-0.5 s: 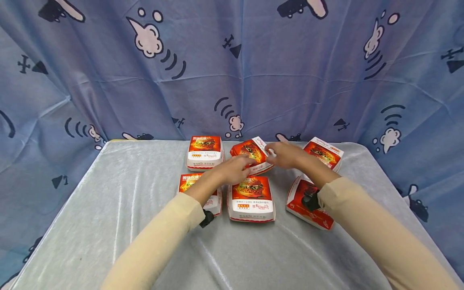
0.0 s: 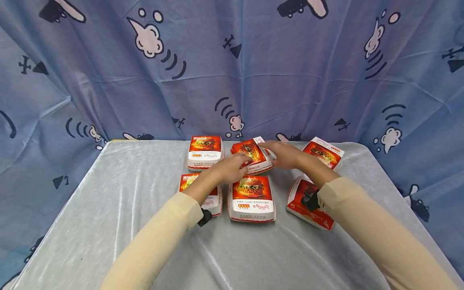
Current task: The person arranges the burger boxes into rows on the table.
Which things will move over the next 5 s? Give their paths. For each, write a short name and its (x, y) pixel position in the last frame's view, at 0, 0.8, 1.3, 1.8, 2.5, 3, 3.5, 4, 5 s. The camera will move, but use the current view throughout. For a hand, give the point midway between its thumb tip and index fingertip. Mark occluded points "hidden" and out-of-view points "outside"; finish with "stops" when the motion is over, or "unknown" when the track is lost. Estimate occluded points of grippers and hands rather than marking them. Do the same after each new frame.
left hand: (259, 164) (255, 161) (252, 159) (260, 163) (255, 161) (255, 162) (253, 161) (254, 162) (279, 166)
right hand: (273, 153) (273, 158) (273, 155) (274, 158) (273, 160) (272, 159) (271, 159) (271, 160) (304, 161)

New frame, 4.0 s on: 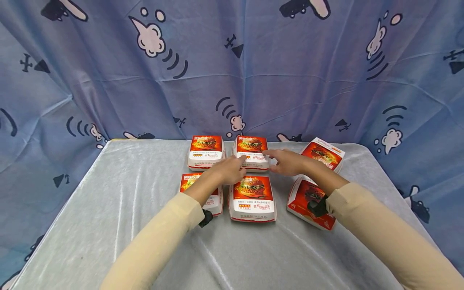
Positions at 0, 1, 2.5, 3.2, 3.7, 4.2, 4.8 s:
red and white burger box: (312, 203) (312, 203) (314, 199) (311, 197) (308, 195) stops
left hand: (255, 162) (280, 166) (310, 204) (305, 198) (318, 210) stops
right hand: (272, 160) (305, 161) (319, 182) (316, 180) (316, 180) (309, 174) (314, 177)

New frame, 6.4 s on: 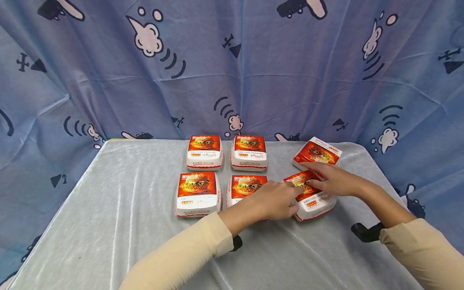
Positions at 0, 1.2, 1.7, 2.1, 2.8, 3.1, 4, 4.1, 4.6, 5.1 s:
red and white burger box: (318, 155) (318, 155) (318, 155) (318, 155) (318, 155) (318, 155) (317, 158) (317, 157) (311, 157) (305, 156)
left hand: (308, 199) (309, 199) (310, 200) (311, 201) (311, 198) (309, 187) (298, 154) (299, 153) (297, 147) (299, 152)
right hand: (309, 174) (310, 178) (311, 179) (311, 179) (312, 179) (319, 168) (336, 149) (336, 151) (329, 152) (321, 152)

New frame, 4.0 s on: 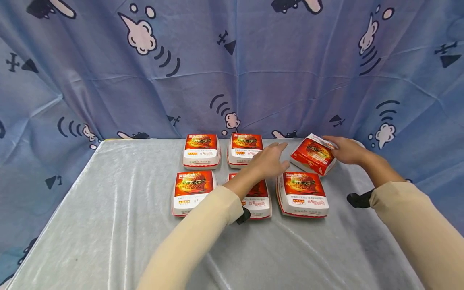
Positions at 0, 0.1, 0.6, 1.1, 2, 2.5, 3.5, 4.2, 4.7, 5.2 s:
red and white burger box: (314, 155) (314, 155) (308, 154) (302, 154) (297, 152) (296, 152) (292, 152) stops
left hand: (296, 151) (296, 150) (295, 144) (296, 150) (298, 156) (297, 158) (303, 160) (303, 161) unknown
right hand: (334, 146) (333, 148) (326, 149) (319, 149) (314, 148) (312, 149) (311, 151) (311, 153) (312, 150) (312, 155)

